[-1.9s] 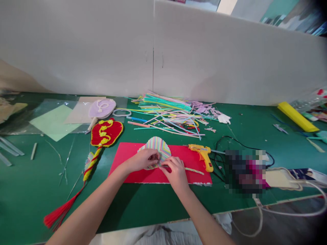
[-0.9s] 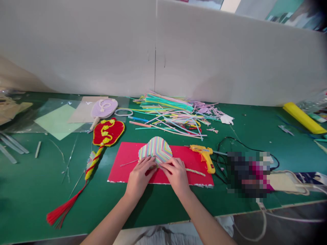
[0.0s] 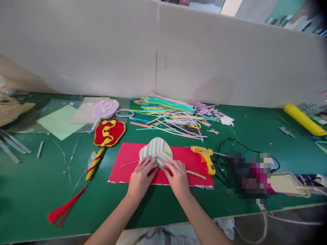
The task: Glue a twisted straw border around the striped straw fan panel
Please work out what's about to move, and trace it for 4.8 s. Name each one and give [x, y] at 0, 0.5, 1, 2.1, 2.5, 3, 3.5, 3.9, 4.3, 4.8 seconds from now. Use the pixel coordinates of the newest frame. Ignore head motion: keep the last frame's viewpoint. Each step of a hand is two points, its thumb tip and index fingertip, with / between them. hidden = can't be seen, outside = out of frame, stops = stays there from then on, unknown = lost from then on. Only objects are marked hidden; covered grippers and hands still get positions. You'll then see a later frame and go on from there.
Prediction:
right hand: [164, 167]/[163, 165] [165, 174]/[162, 165] [166, 173]/[161, 165] [164, 173]/[161, 165] [163, 175]/[159, 166] [164, 180]/[159, 172] [164, 179]/[159, 172] [163, 177]/[160, 167] [161, 179]/[161, 166] [161, 179]/[160, 165]

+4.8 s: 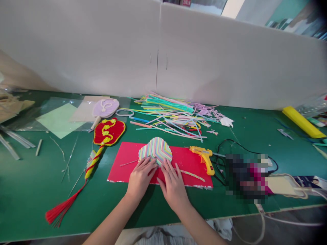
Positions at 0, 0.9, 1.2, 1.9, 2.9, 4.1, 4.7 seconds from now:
twisted pastel straw strip: [185, 172] [186, 172] [185, 173] [189, 173] [171, 168] [175, 169] [176, 169]
left hand: [156, 168]/[158, 166] [156, 168]/[158, 166] [154, 168]/[155, 161] [154, 170]/[156, 166] [156, 167]/[159, 167] [133, 169]/[136, 165] [154, 158]/[154, 155]
right hand: [160, 179]/[160, 165] [161, 179]/[161, 163] [160, 178]/[160, 163] [169, 175]/[166, 163] [173, 168]/[173, 170] [177, 155]/[174, 151] [174, 151]/[172, 149]

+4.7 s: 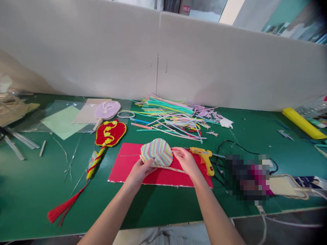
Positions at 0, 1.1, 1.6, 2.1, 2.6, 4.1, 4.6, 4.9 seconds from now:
twisted pastel straw strip: [176, 169] [177, 162] [179, 159] [167, 160] [167, 160] [170, 159] stops
yellow hot glue gun: [204, 156] [201, 153] [215, 150] [194, 159] [193, 159] [198, 159] stops
right hand: [174, 152]/[171, 149] [198, 158]/[205, 160] [208, 157]/[220, 154] [189, 167]/[200, 164] [191, 168]/[198, 166] [198, 169]/[203, 167] stops

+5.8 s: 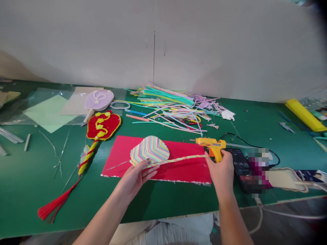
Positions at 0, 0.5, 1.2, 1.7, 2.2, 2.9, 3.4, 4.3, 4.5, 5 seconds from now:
twisted pastel straw strip: [177, 159] [173, 168] [168, 166] [166, 165] [196, 172] [195, 169] [194, 167] stops
yellow hot glue gun: [214, 146] [206, 147] stops
left hand: [149, 161]/[150, 160] [141, 180]/[141, 177] [150, 167]/[152, 165] [150, 167]/[156, 162] [150, 166]/[156, 163] [150, 167]/[155, 164] [150, 166]/[155, 165] [150, 166]/[157, 162] [150, 166]/[157, 164] [151, 167]/[158, 164]
right hand: [207, 152]/[218, 150] [201, 153]/[210, 149] [163, 168]/[159, 158] [162, 167]/[158, 158] [163, 165]/[159, 161] [166, 168]/[159, 163] [165, 166]/[160, 165] stops

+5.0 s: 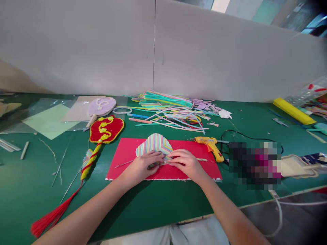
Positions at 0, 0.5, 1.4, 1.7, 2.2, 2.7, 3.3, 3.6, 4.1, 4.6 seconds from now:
twisted pastel straw strip: [201, 159] [184, 163] [182, 162] [182, 162] [182, 163] [183, 163] [167, 163] [168, 164] [200, 156] [198, 154]
right hand: [171, 163]/[167, 163] [165, 158]/[165, 157] [166, 163]/[168, 157] [167, 162]/[168, 156] [168, 164]/[169, 156] [168, 163]/[169, 156] [170, 163]/[167, 159] [171, 163]/[169, 162] stops

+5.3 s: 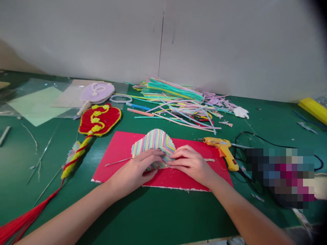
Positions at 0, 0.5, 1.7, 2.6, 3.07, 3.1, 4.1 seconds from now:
twisted pastel straw strip: [208, 160] [208, 160] [208, 160] [209, 160] [209, 161] [209, 161] [206, 167]
left hand: [157, 169]/[165, 164] [159, 164]/[159, 162] [159, 161]/[158, 163] [162, 160]/[161, 162] [157, 161]/[157, 162] [156, 161]/[156, 161] [154, 168]/[156, 165]
right hand: [173, 167]/[167, 164] [172, 167]/[167, 165] [172, 167]/[167, 165] [171, 167]/[171, 163] [171, 167]/[171, 162] [171, 167]/[170, 162] [164, 166]/[166, 163]

